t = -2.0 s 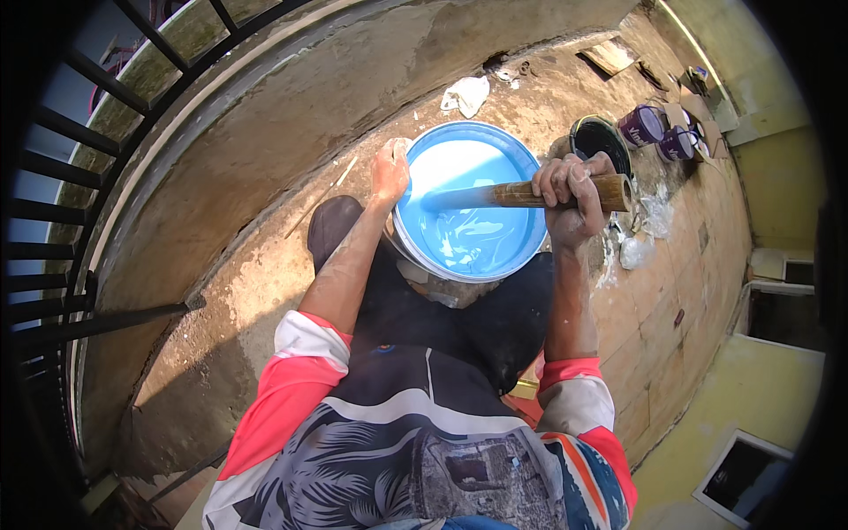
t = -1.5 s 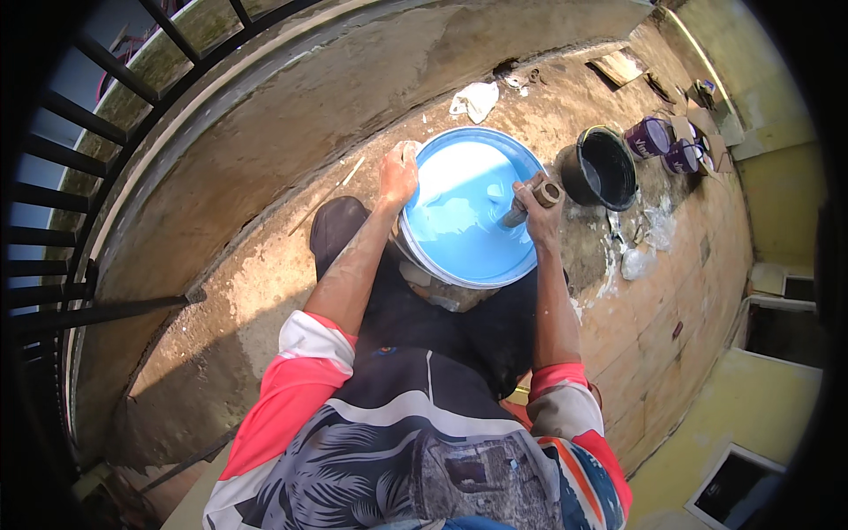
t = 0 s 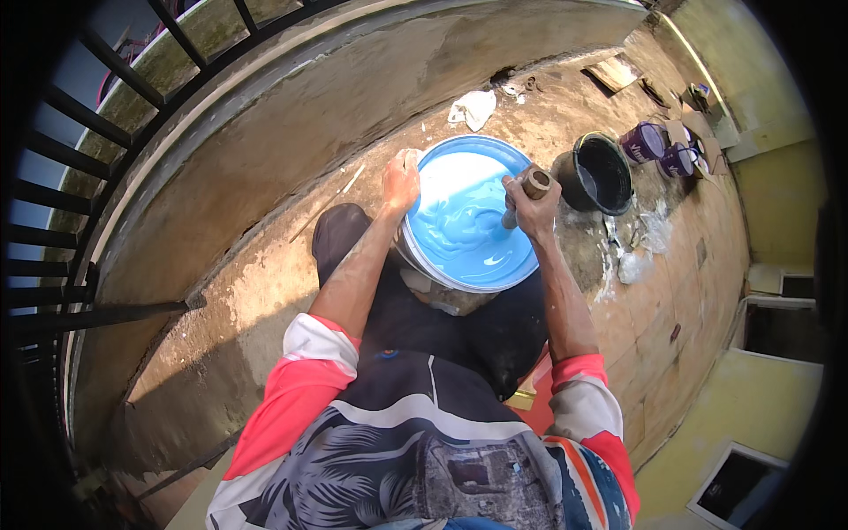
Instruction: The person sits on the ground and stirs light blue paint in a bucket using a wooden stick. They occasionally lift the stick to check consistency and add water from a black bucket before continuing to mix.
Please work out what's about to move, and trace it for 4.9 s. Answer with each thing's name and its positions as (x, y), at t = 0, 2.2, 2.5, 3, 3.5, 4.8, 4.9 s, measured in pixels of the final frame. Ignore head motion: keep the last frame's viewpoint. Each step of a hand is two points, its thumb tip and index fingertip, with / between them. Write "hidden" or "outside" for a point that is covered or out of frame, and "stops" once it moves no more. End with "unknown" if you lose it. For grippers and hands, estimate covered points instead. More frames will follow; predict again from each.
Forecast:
wooden bamboo stirring stick: (523, 199) (538, 233) (510, 183) (509, 219) (472, 152) (481, 158) (468, 158)
right hand: (506, 180)/(516, 190) (551, 197)/(560, 208) (513, 160)/(522, 171) (499, 193)/(511, 200) (456, 127)/(468, 135) (481, 132)/(486, 142) (462, 136)/(467, 145)

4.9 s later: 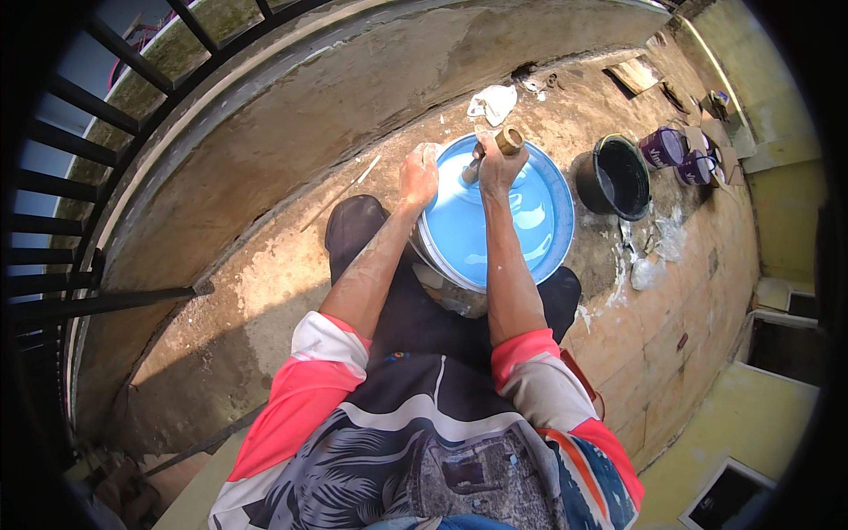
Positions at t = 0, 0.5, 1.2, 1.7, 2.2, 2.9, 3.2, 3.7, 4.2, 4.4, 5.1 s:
wooden bamboo stirring stick: (490, 156) (505, 242) (541, 219) (541, 186) (558, 185) (523, 191) (544, 181) (545, 187) (548, 200) (562, 181) (552, 188)
right hand: (485, 133)/(490, 143) (483, 228)/(494, 235) (539, 195)/(549, 200) (542, 162)/(548, 172) (557, 160)/(559, 170) (524, 167)/(533, 175) (538, 156)/(541, 164) (534, 161)/(539, 169) (540, 176)/(547, 184) (557, 154)/(560, 164) (551, 157)/(556, 166)

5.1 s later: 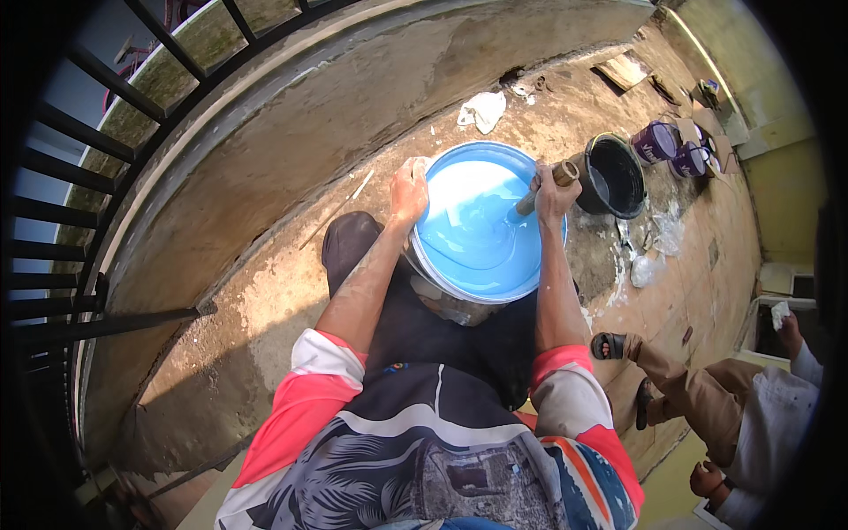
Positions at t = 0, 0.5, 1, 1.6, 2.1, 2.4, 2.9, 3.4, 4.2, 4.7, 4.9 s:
wooden bamboo stirring stick: (542, 193) (518, 207) hidden hidden (556, 180) (513, 179) (553, 196) (506, 206) (505, 214) (517, 184) (497, 207)
right hand: (539, 163)/(545, 171) (511, 179)/(521, 184) (515, 159)/(517, 163) (494, 189)/(503, 193) (550, 147)/(552, 158) (510, 151)/(518, 161) (544, 169)/(549, 180) (502, 178)/(513, 184) (496, 190)/(509, 194) (518, 157)/(526, 167) (491, 183)/(505, 188)

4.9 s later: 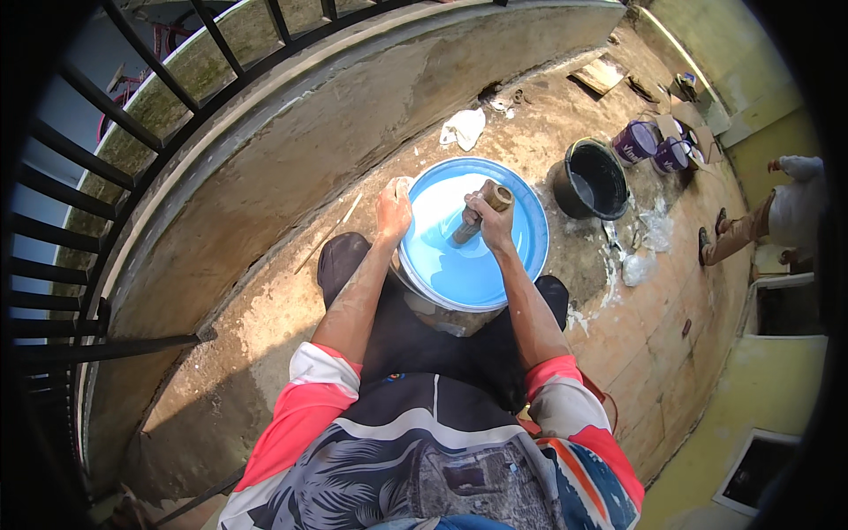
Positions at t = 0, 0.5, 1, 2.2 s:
wooden bamboo stirring stick: (478, 219) (514, 189) (437, 230) (520, 192)
right hand: (471, 196)/(485, 200) (517, 161)/(521, 171) (410, 238)/(424, 237) (509, 173)/(518, 178)

